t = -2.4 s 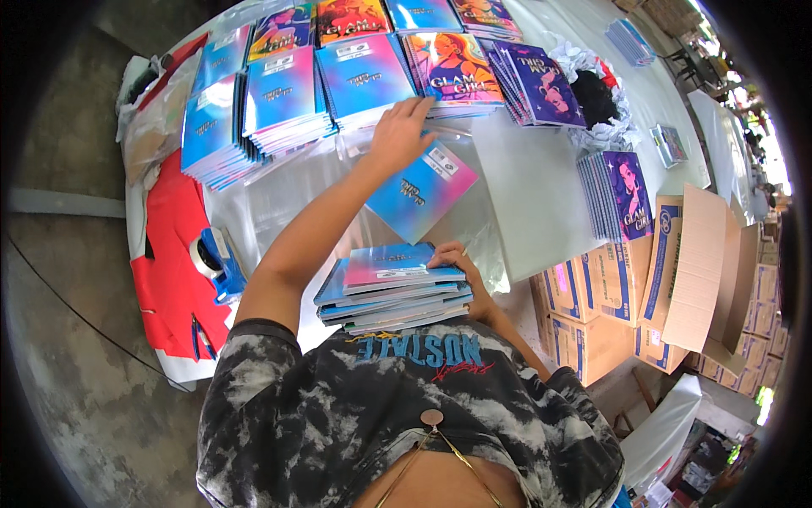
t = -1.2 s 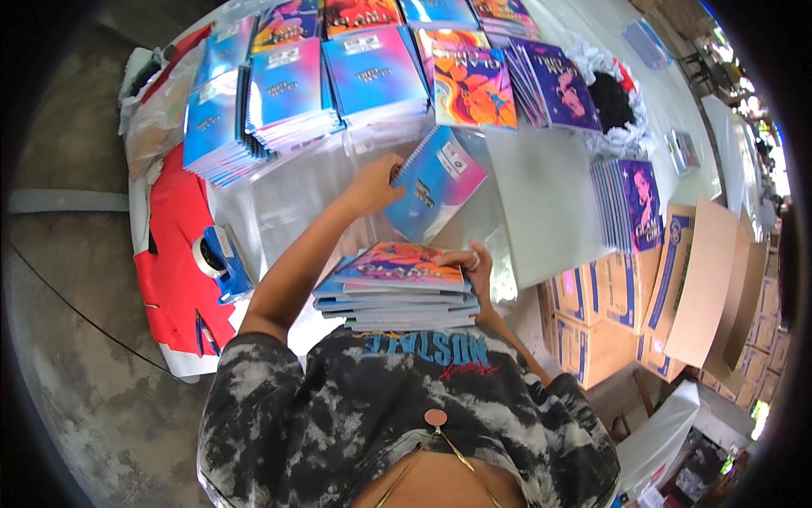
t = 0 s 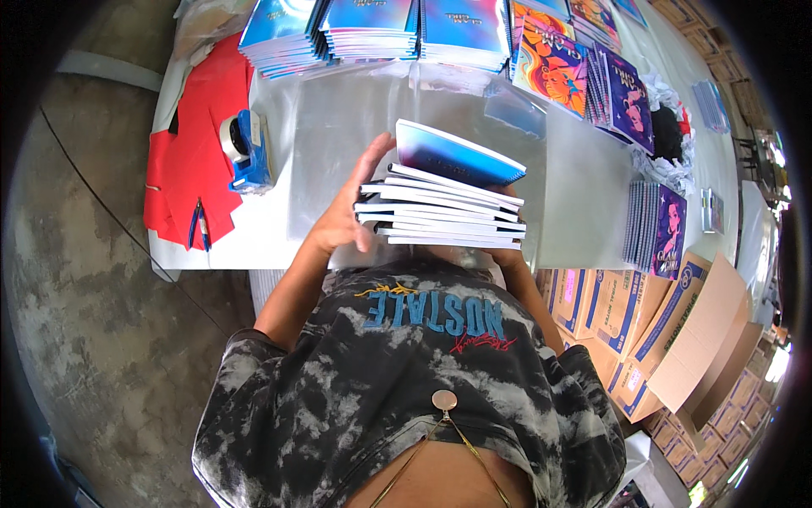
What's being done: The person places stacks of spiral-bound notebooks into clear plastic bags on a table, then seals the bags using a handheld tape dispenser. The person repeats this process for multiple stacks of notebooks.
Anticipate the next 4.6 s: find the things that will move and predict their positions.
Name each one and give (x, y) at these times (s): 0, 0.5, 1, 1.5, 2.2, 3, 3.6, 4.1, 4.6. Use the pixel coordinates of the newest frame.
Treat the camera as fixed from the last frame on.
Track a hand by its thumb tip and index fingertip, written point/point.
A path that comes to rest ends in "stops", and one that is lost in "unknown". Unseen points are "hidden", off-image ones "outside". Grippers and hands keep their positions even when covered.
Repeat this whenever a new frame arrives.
stack of spiral notebooks: (440, 212) (436, 186) (437, 198) (437, 188) (430, 199) (433, 200) (430, 202) (432, 195) (437, 196)
blue and pink spiral notebook: (459, 155) (441, 150) (443, 163) (443, 144) (435, 164) (436, 166) (434, 168) (435, 162) (442, 151)
left hand: (359, 257)/(383, 137) (381, 249)/(365, 137) (409, 239)/(381, 142) (407, 229)/(379, 143) (403, 230)/(380, 148) (405, 232)/(386, 160) (403, 233)/(384, 167) (403, 229)/(383, 167) (411, 227)/(371, 151)
right hand: (474, 246)/(487, 188) (470, 231)/(512, 154) (452, 247)/(498, 157) (462, 233)/(513, 187) (456, 235)/(494, 189) (448, 234)/(492, 168) (448, 235)/(494, 170) (450, 230)/(499, 165) (469, 239)/(503, 163)

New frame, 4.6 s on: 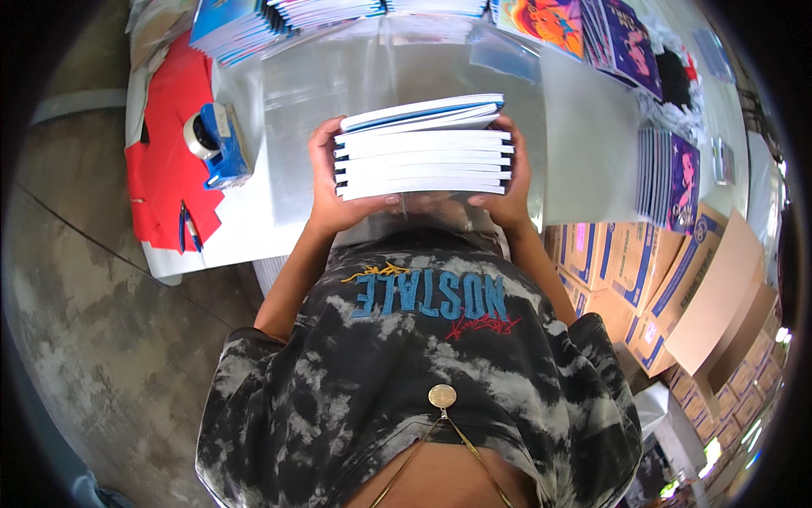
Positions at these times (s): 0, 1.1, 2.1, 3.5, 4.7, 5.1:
stack of spiral notebooks: (422, 160) (429, 199) (428, 204) (414, 115) (399, 109) (399, 109)
blue and pink spiral notebook: (422, 108) outside outside stops
left hand: (398, 197)/(342, 121) (392, 221)/(363, 189) (343, 233)/(374, 189) (374, 145)/(341, 84) (309, 117)/(288, 122) (298, 108)/(276, 108)
right hand: (462, 205)/(495, 115) outside (473, 223)/(475, 155) (453, 158)/(474, 91) (510, 123)/(519, 121) (518, 114)/(533, 109)

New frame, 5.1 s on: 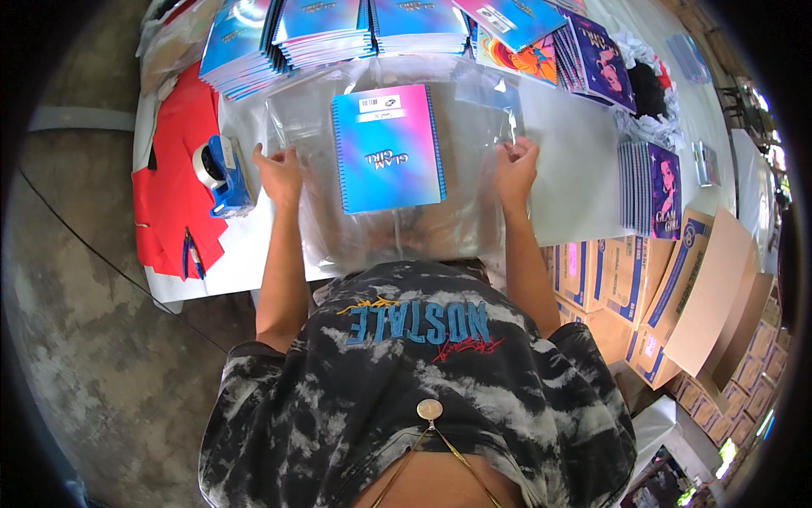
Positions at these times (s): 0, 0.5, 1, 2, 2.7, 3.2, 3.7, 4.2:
left hand: (296, 147)/(275, 146) (268, 149)/(265, 153) (284, 148)/(279, 150) (322, 155)/(320, 155) (387, 177)/(385, 152) (374, 29)/(362, 33) (362, 149)/(343, 120) (405, 247)/(398, 207)
right hand: (500, 146)/(514, 140) (512, 140)/(511, 144) (507, 133)/(515, 136) (500, 136)/(496, 140) (375, 160)/(382, 164) (380, 163)/(394, 165) (380, 162)/(386, 167) (377, 172)/(385, 175)

